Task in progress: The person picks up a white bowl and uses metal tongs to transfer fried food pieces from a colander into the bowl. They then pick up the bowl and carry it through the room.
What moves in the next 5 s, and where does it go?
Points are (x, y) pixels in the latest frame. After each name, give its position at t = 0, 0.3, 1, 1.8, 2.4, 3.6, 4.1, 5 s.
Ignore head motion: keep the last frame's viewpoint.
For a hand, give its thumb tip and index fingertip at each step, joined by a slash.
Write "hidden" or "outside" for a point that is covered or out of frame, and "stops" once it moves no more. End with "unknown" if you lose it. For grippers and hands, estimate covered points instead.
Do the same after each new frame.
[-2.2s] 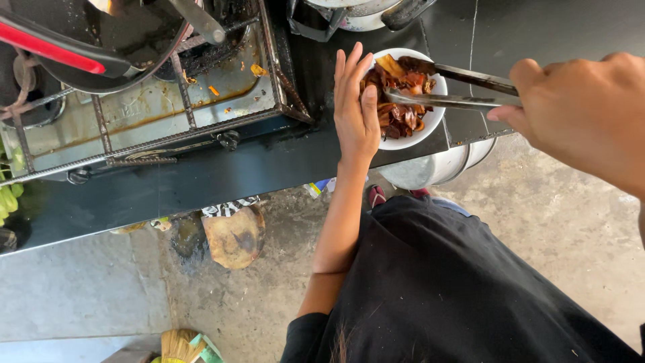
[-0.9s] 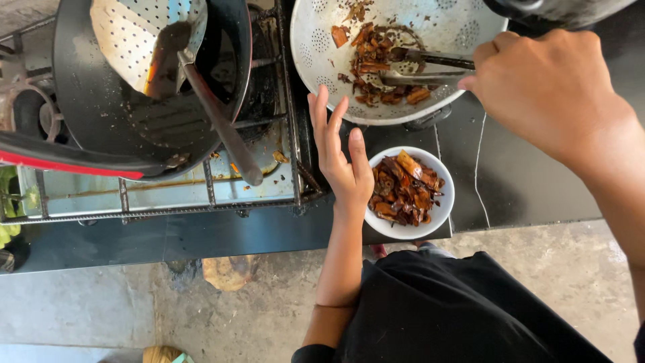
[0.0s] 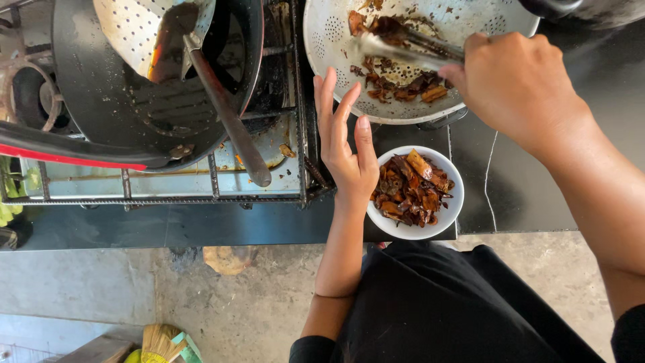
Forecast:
metal tongs: (413, 47) (415, 55) (526, 146) (451, 53) (417, 70) (461, 32) outside outside
left hand: (361, 115)/(358, 87) (363, 115)/(359, 86) (355, 112)/(348, 80) (350, 102)/(346, 72) (343, 98)/(340, 70) (349, 94)/(346, 65) (354, 88)/(351, 59) (369, 84)/(364, 50)
right hand: (444, 75)/(487, 66) (442, 73)/(471, 68) (560, 158)/(566, 152) (526, 58)/(524, 40) (463, 87)/(470, 43) (491, 31)/(508, 13) (511, 19)/(539, 16) outside

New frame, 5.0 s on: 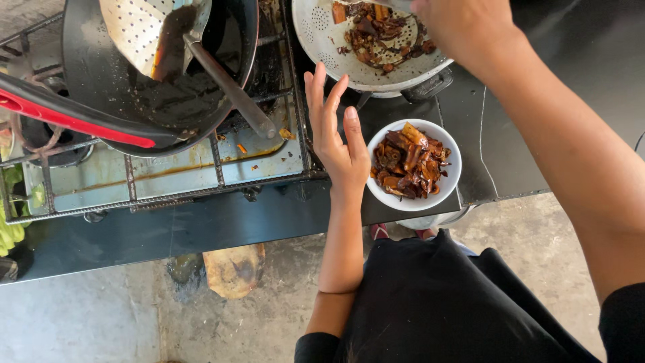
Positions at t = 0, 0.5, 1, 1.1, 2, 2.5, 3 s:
metal tongs: (393, 4) (404, 6) (408, 6) (404, 20) (411, 40) (413, 39) (492, 17)
left hand: (348, 107)/(344, 78) (349, 102)/(344, 73) (351, 98)/(347, 69) (352, 99)/(347, 69) (351, 96)/(349, 66) (351, 96)/(349, 66) (351, 90)/(349, 61)
right hand: (417, 12)/(435, 14) (434, 11)/(460, 2) (440, 16)/(473, 9) (435, 29)/(464, 18) (455, 36)/(485, 42) (449, 45)/(471, 48) (527, 24)/(553, 25)

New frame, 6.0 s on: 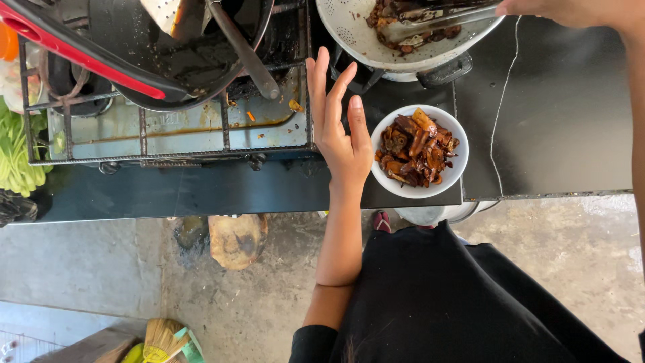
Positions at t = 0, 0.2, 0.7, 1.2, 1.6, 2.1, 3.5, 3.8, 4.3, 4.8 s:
metal tongs: (448, 17) (447, 14) (460, 21) (517, 74) (513, 24) (472, 55) (453, 63) (454, 68) (544, 150) (544, 93)
left hand: (353, 97)/(354, 69) (353, 97)/(353, 70) (357, 103)/(359, 76) (357, 102)/(358, 75) (356, 106)/(357, 80) (364, 111)/(366, 85) (361, 117)/(362, 96) (366, 116)/(368, 96) (361, 127)/(361, 106) (364, 126)/(364, 104)
right hand: (502, 11)/(513, 12) (499, 7)/(523, 16) (509, 16)/(529, 25) (535, 44)/(551, 52) (539, 48)/(554, 56) (499, 56)/(522, 54) (498, 89)/(506, 60) (507, 95)/(509, 70) (638, 186)/(620, 168) (616, 173)/(626, 146)

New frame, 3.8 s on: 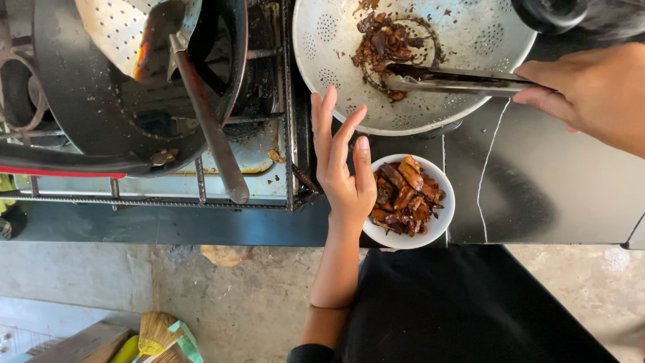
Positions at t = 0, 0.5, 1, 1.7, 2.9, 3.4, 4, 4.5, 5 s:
white bowl: (407, 202) (407, 202) (407, 202) (407, 202) (407, 202) (407, 202) (487, 74) (473, 82) (459, 93)
metal tongs: (464, 82) (530, 144) (548, 107) (424, 98) (406, 65) stops
left hand: (360, 135)/(362, 109) (353, 144)/(354, 118) (357, 144)/(357, 117) (355, 144)/(355, 119) (347, 179)/(343, 159) (448, 125)/(457, 103) (457, 96)/(430, 61) (424, 98)/(421, 88) (407, 95)/(416, 78)
right hand: (512, 106)/(517, 73) (609, 182)/(596, 162) (599, 185)/(615, 158) (456, 133)/(450, 92) (513, 54)/(506, 52) (488, 71)/(468, 54) (509, 79)/(482, 63) (520, 74)/(504, 65) (451, 76)/(453, 72)

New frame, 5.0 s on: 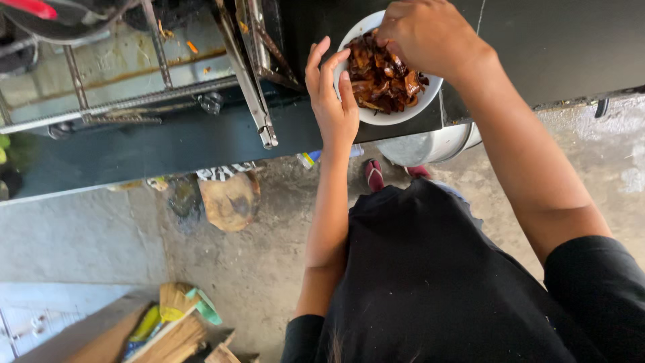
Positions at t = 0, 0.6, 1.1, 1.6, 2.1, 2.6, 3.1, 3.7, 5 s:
white bowl: (389, 69) (393, 62) (370, 60) (252, 233) (240, 324) outside outside outside outside
pile of fried food pieces: (384, 73) (384, 73) (365, 65) (218, 284) outside outside outside outside outside
left hand: (343, 72)/(349, 54) (341, 85)/(326, 65) (326, 102)/(317, 90) (234, 278)/(225, 269) outside outside outside outside outside
right hand: (388, 47)/(390, 42) (511, 95)/(493, 80) (423, 38)/(433, 43) (272, 197)/(280, 195) (246, 279)/(253, 275) (202, 323)/(209, 321) outside outside outside

